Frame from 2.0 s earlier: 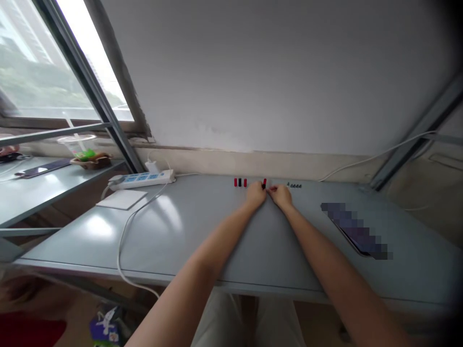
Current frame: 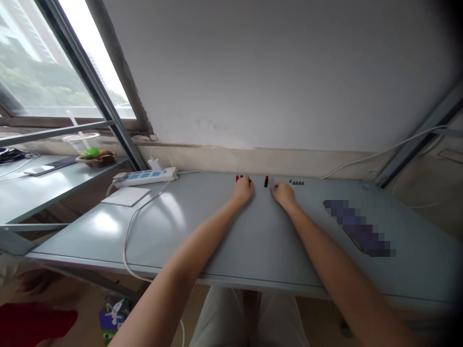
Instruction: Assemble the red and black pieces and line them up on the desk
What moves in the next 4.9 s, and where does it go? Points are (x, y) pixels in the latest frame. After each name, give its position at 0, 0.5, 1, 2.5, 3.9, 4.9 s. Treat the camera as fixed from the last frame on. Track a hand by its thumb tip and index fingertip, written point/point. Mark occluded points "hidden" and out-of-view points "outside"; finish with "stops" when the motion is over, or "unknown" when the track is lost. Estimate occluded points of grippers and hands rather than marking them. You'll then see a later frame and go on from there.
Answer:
black piece: (242, 176) (242, 176) (242, 176) (242, 176) hidden (255, 188)
red piece: (250, 180) (255, 186) (255, 185) (266, 186) stops
left hand: (250, 182)/(252, 183) (251, 186)/(253, 185) (251, 182)/(254, 183) (266, 188)/(265, 188) (245, 189)/(243, 172) (250, 188)/(251, 185)
right hand: (272, 189)/(274, 188) (261, 185)/(260, 193) (260, 186)/(258, 187) (271, 191)/(271, 191) (271, 191)/(272, 190) (264, 185)/(263, 193)

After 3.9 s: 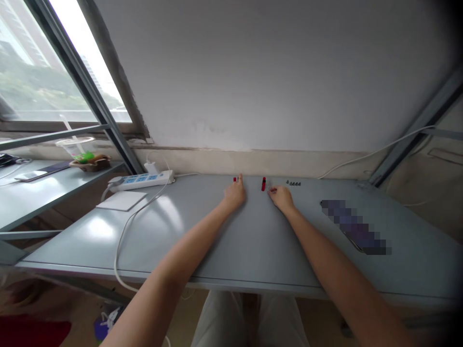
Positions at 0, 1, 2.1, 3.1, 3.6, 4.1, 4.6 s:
black piece: hidden (253, 190) (254, 192) (262, 188) stops
left hand: (243, 191)/(240, 174) (247, 190)/(249, 187) (250, 192)/(251, 189) (264, 194)/(262, 194) (265, 193)/(262, 194) (241, 183)/(243, 169) (236, 185)/(239, 184)
right hand: (269, 192)/(269, 191) (262, 187)/(261, 195) (274, 195)/(272, 194) stops

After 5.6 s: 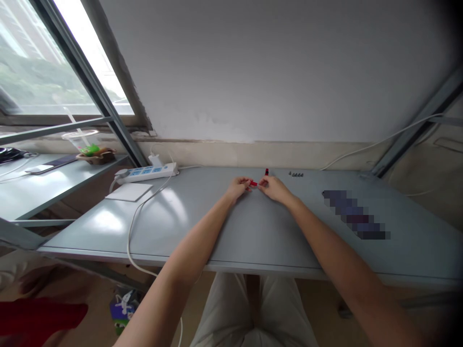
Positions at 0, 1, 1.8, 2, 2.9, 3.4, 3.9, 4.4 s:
red piece: (253, 184) (264, 182) (264, 183) (263, 184) (265, 184) (267, 187) (260, 180) (239, 174)
left hand: (251, 182)/(254, 182) (265, 187)/(265, 187) (263, 188)/(266, 177) (261, 186)/(263, 183) (262, 183)/(260, 184) (265, 187)/(262, 187) (265, 183)/(264, 185) (239, 177)/(239, 178)
right hand: (260, 187)/(259, 186) (272, 191)/(275, 190) (272, 190)/(275, 189) (273, 189)/(275, 188) (283, 189)/(281, 188) (272, 189)/(270, 185) (264, 188)/(263, 185) (276, 187)/(277, 190)

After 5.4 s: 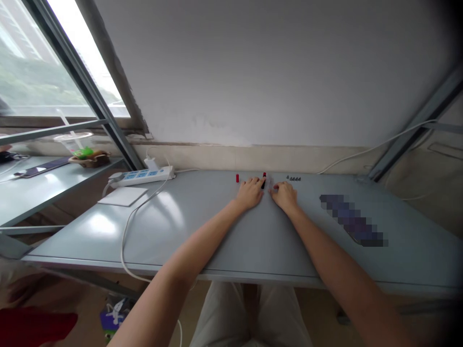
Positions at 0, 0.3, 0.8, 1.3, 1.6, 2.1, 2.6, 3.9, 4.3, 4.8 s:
black piece: (263, 185) (262, 185) (258, 189) (256, 188) (258, 187) (259, 187) (260, 189) (242, 178) stops
left hand: (263, 192)/(266, 180) (259, 187)/(261, 185) (253, 190)/(253, 188) (252, 189)/(251, 188) (253, 189)/(253, 188) (254, 189)/(254, 188) (256, 190)/(255, 188) (231, 180)/(233, 180) (231, 181)/(233, 180) (248, 182)/(250, 180)
right hand: (271, 190)/(274, 189) (270, 189)/(273, 188) (270, 188)/(273, 187) (274, 189)/(274, 188) (273, 190)/(272, 188) (272, 190)/(272, 188) (265, 191)/(264, 187) (244, 184)/(244, 183) (244, 184)/(244, 183) (265, 191)/(264, 191)

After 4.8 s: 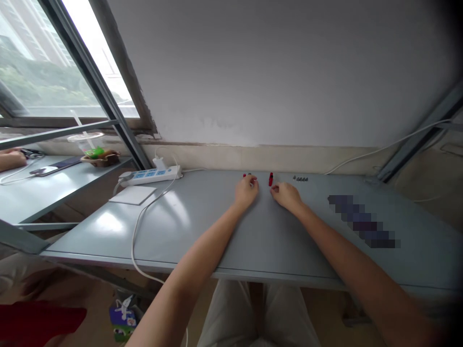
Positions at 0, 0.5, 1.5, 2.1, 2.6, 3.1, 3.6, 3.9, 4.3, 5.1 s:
red piece: (271, 181) (270, 182) (262, 187) (264, 186) (269, 188) (268, 188) (269, 192) (272, 188) (258, 181) (255, 178)
left hand: (255, 182)/(257, 179) (270, 192)/(271, 178) (258, 187)/(258, 187) (261, 186)/(259, 187) (267, 187)/(265, 188) (265, 187)/(264, 188) (267, 189)/(266, 188) (252, 179)/(254, 181) (241, 178)/(244, 180) (241, 179)/(244, 181)
right hand: (271, 191)/(271, 190) (277, 194)/(276, 189) (273, 192)/(272, 187) (280, 183)/(279, 184) (274, 185)/(275, 188) (272, 189)/(273, 188) (273, 197)/(270, 194) (271, 195)/(272, 194) (257, 187)/(256, 187) (255, 184)/(254, 184)

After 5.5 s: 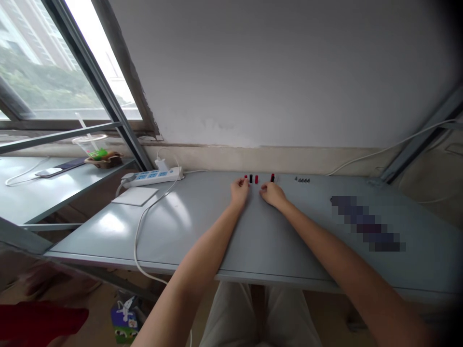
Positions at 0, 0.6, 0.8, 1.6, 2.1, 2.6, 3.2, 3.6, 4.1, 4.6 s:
black piece: (273, 179) (273, 179) (273, 181) (269, 188) (266, 188) (267, 189) (267, 187) (268, 188) (266, 190) (270, 187)
left hand: (248, 180)/(250, 184) (270, 195)/(272, 182) (273, 192)/(274, 176) (264, 188)/(265, 186) (261, 189)/(261, 188) (262, 190)/(262, 189) (262, 187)/(262, 185) (265, 190)/(264, 188) (262, 189)/(263, 186) (259, 186)/(260, 182)
right hand: (261, 192)/(260, 189) (280, 191)/(279, 188) (280, 192)/(280, 187) (274, 191)/(275, 186) (280, 185)/(279, 183) (279, 181)/(281, 184) (281, 179)/(281, 184) (273, 183)/(274, 187) (271, 192)/(270, 191) (272, 193)/(272, 191)

